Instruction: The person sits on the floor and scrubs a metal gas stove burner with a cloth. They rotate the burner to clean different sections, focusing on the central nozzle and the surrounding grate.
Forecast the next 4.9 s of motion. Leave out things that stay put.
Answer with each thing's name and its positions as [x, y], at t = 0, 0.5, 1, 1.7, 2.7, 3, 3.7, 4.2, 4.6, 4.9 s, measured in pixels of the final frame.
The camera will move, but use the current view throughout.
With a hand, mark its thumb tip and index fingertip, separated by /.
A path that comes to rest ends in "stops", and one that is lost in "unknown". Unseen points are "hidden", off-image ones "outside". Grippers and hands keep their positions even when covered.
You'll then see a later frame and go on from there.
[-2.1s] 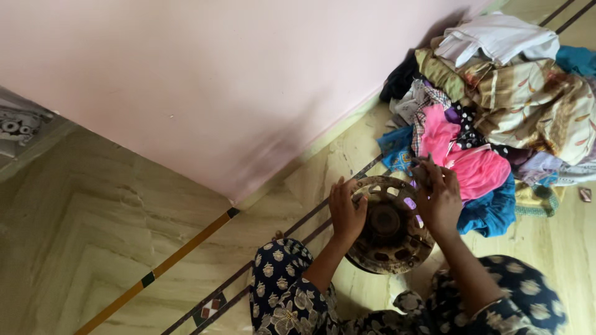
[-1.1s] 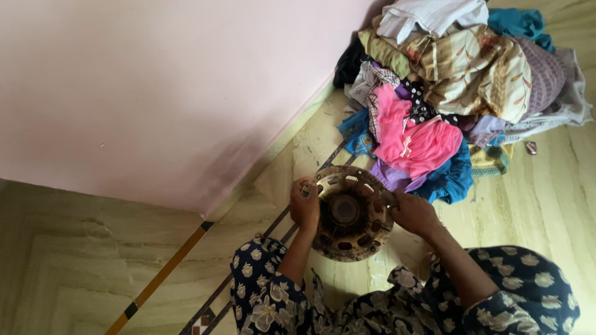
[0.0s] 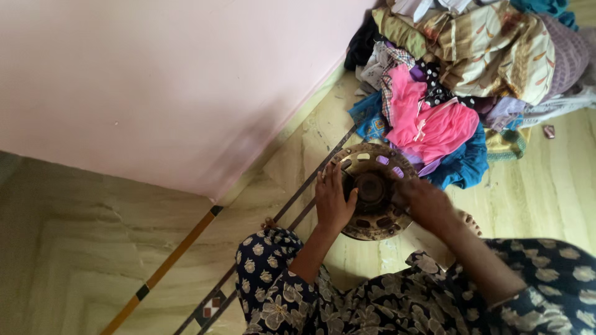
round metal stove burner: [372, 189] [365, 195] [365, 195] [377, 201] [368, 196] [368, 194] [372, 196] [375, 196] [371, 197] [367, 201]
small grey-brown scrubbing cloth: [399, 195] [387, 182] [400, 187] [334, 171] [389, 188] [403, 153] [368, 183] [335, 159] [340, 168] [388, 162]
left hand: [356, 188]/[337, 163] [356, 189]/[335, 166] [345, 184]/[328, 165] [342, 184]/[321, 168] [348, 186]/[326, 165] [345, 184]/[328, 164] [338, 180]/[330, 162] [335, 179]/[324, 166] [334, 178]/[323, 166] [340, 182]/[326, 168]
right hand: [404, 202]/[398, 184] [397, 195]/[389, 171] [405, 191]/[392, 176] [348, 180]/[334, 171] [397, 202]/[385, 184] [414, 169]/[409, 152] [381, 193]/[366, 176] [337, 180]/[335, 165] [343, 183]/[341, 169] [391, 178]/[391, 166]

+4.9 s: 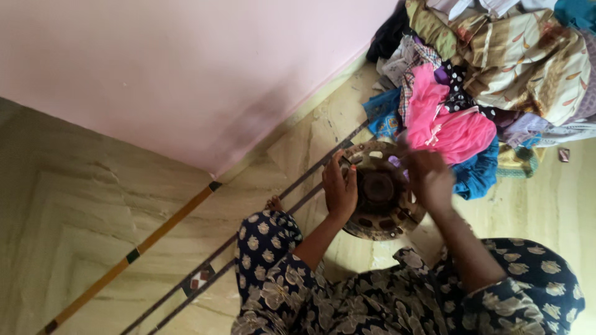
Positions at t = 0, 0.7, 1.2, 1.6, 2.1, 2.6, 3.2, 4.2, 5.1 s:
round metal stove burner: [378, 188] [379, 189] [382, 183] [382, 179] [387, 175] [387, 175] [386, 173] [386, 166] [384, 172]
small grey-brown scrubbing cloth: [404, 151] [385, 170] [404, 157] [406, 184] [388, 219] [386, 188] [384, 194] [396, 195] [396, 205]
left hand: [353, 166]/[340, 151] [357, 170]/[343, 152] [378, 188]/[373, 163] [383, 202]/[384, 177] [378, 221]/[383, 207] [379, 207]/[377, 191] [381, 219]/[376, 192] [377, 198]/[378, 187] [368, 204]/[363, 191]
right hand: [406, 167]/[407, 155] [391, 184]/[380, 166] [414, 179]/[411, 153] [407, 198]/[402, 184] [394, 227]/[390, 208] [402, 206]/[392, 191] [383, 198]/[383, 184] [408, 204]/[410, 187] [428, 195]/[440, 188]

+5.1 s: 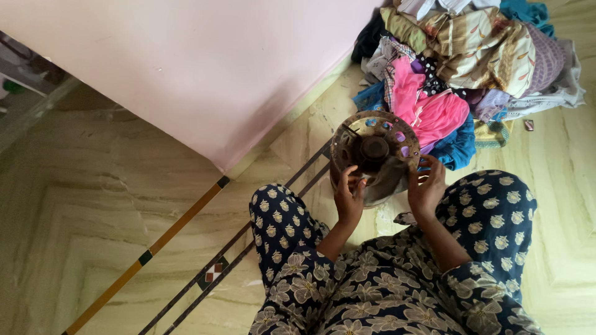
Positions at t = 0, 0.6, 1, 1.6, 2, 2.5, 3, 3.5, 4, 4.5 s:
small grey-brown scrubbing cloth: [387, 179] [384, 165] [385, 166] [333, 133] [345, 135] [352, 165] [389, 113] [368, 119] [421, 131] [401, 134]
left hand: [363, 180]/[358, 169] [366, 184]/[367, 173] [370, 191]/[377, 177] [328, 150]/[334, 135] [348, 155]/[352, 150] [353, 168]/[349, 160] [351, 164]/[334, 137] [355, 169]/[337, 136] [352, 161]/[340, 136] [363, 158]/[342, 140]
right hand: [413, 166]/[422, 160] [372, 187]/[370, 175] [384, 185]/[383, 181] [380, 186]/[378, 173] [374, 194]/[372, 182] [374, 189]/[383, 163] [393, 124]/[397, 104] [366, 129]/[360, 124] [429, 118]/[429, 113] [403, 138]/[403, 129]

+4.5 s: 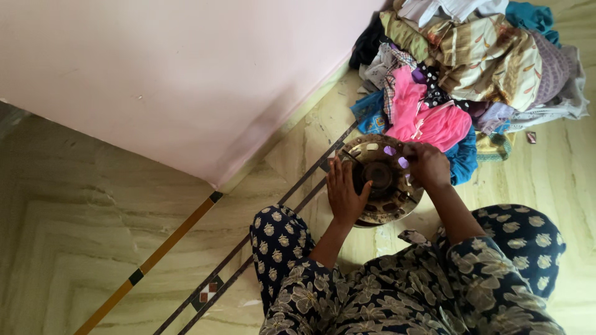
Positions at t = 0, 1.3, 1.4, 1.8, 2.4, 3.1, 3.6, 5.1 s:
round metal stove burner: [377, 177] [389, 171] [390, 171] [388, 173] [387, 168] [384, 163] [383, 174] [384, 175]
small grey-brown scrubbing cloth: [410, 153] [415, 197] [418, 199] [369, 202] [346, 145] [344, 174] [352, 133] [406, 147]
left hand: [370, 181]/[347, 161] [356, 190]/[353, 168] [357, 191]/[354, 169] [352, 193]/[345, 173] [339, 160]/[343, 146] [348, 192]/[347, 178] [366, 192]/[339, 166] [369, 193]/[344, 166]
right hand: [412, 157]/[412, 147] [431, 216]/[421, 198] [432, 220]/[423, 204] [367, 222]/[360, 212] [350, 164]/[343, 151] [355, 192]/[350, 185] [361, 139]/[351, 133] [411, 160]/[401, 145]

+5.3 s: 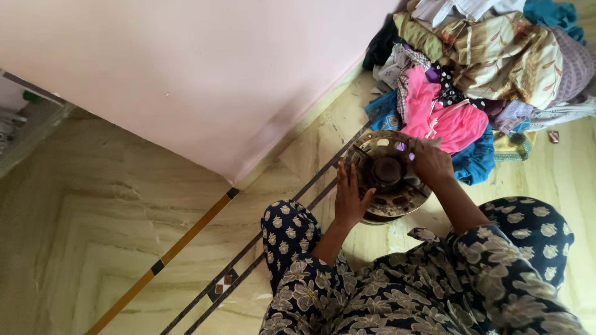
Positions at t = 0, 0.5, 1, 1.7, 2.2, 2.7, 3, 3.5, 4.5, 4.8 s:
small grey-brown scrubbing cloth: [426, 144] [417, 224] [421, 145] [438, 183] [426, 147] [434, 178] [421, 190] [382, 190] [379, 189] [389, 178]
left hand: [374, 190]/[351, 165] [376, 194]/[356, 168] [373, 194]/[357, 172] [373, 191]/[360, 171] [375, 193]/[362, 173] [377, 193]/[365, 173] [375, 192]/[363, 170] [359, 197]/[360, 169] [366, 204]/[359, 173] [371, 204]/[350, 166]
right hand: [416, 157]/[419, 152] [426, 242]/[426, 236] [420, 156]/[414, 142] [435, 197]/[431, 185] [418, 168]/[413, 154] [434, 183]/[429, 179] [422, 196]/[421, 186] [375, 207]/[370, 195] [385, 205]/[375, 195] [396, 187]/[386, 179]

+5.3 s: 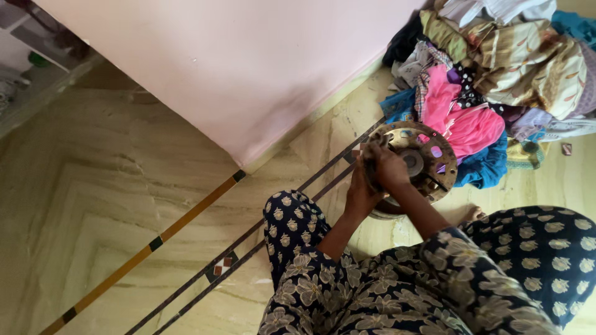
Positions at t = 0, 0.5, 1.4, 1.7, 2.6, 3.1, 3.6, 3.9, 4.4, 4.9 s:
small grey-brown scrubbing cloth: [372, 154] [390, 152] [435, 131] [435, 166] [425, 162] [427, 180] [407, 178] [432, 182] [413, 182] [406, 180]
left hand: [387, 193]/[357, 157] [384, 194]/[360, 157] [386, 193]/[366, 157] [385, 191]/[367, 156] [398, 206]/[380, 161] [399, 203]/[371, 161] [395, 200]/[371, 162] [396, 200]/[374, 161] [393, 199]/[373, 163] [390, 196]/[374, 163]
right hand: [376, 159]/[373, 148] [396, 161]/[390, 145] [433, 134]/[432, 127] [436, 177]/[428, 168] [429, 169]/[423, 160] [423, 192]/[418, 182] [414, 203]/[397, 187] [442, 201]/[423, 183] [426, 201]/[403, 185] [412, 201]/[396, 189]

